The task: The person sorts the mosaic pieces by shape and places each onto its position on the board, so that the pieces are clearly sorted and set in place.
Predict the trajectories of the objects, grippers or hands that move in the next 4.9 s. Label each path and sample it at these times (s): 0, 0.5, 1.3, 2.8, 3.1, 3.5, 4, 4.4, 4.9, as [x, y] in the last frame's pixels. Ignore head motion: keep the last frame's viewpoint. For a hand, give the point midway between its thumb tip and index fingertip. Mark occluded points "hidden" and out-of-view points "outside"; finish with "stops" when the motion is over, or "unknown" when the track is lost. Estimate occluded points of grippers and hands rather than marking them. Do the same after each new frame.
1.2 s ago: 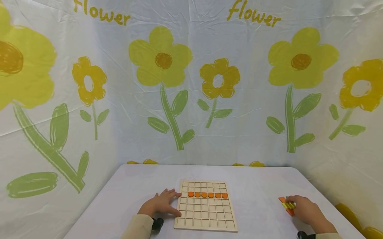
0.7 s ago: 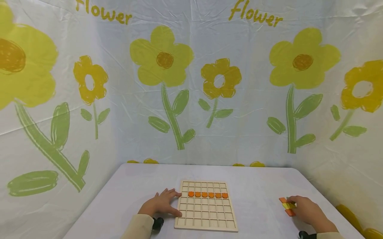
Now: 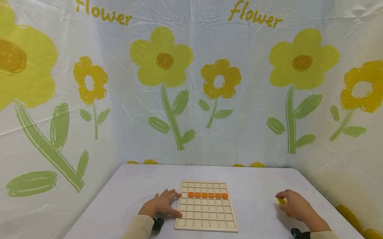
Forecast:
yellow square tile: [281, 201] [262, 196] [235, 195] [199, 196] [195, 196] [190, 198] [184, 200] stops
right hand: [279, 205] [262, 200] [236, 199] [199, 199] [194, 199] [189, 200] [185, 202] stops

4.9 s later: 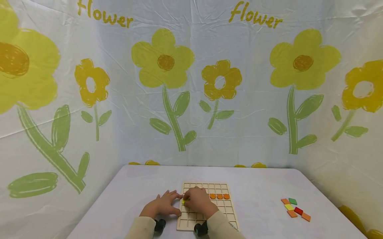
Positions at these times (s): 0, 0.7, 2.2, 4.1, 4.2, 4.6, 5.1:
right hand: [184, 203] [188, 202] [236, 201] [288, 209] stops

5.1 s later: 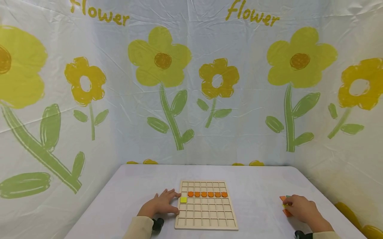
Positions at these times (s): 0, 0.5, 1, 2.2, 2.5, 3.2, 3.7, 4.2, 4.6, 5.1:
yellow square tile: [285, 206] [282, 204] [273, 202] [241, 196] [234, 195] [218, 196] [211, 196] [202, 197] [198, 199] [191, 200]
right hand: [287, 209] [282, 208] [273, 204] [242, 199] [235, 198] [219, 199] [211, 200] [202, 199] [197, 201] [192, 202]

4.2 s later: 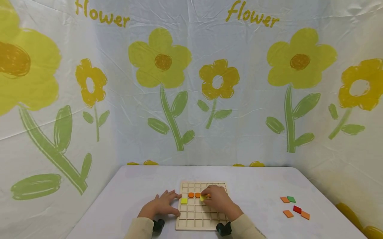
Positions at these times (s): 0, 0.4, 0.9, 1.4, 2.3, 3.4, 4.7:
yellow square tile: [203, 198] [198, 200] [192, 201] stops
right hand: [203, 200] [198, 202] [193, 203] [191, 204] [191, 203] [207, 200] [258, 208]

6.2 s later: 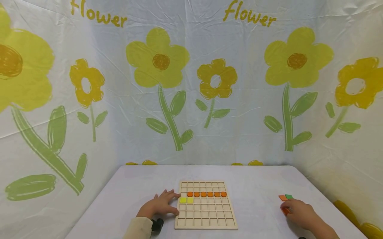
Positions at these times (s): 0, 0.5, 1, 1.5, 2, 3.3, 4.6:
orange square tile: [286, 211] [282, 209] [269, 205] [253, 200] [239, 197] [212, 197] [197, 200]
right hand: [286, 214] [282, 213] [268, 209] [253, 204] [240, 202] [212, 200] [196, 203]

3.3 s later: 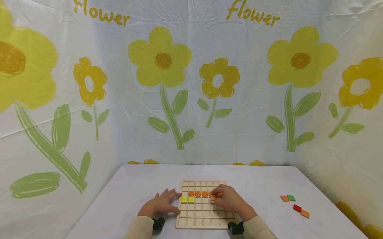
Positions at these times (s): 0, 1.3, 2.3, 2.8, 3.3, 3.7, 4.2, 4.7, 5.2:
orange square tile: [214, 197] [198, 200] stops
right hand: [213, 200] [197, 202] [198, 203] [206, 201] [221, 199] [237, 200] [253, 200] [266, 200] [276, 201]

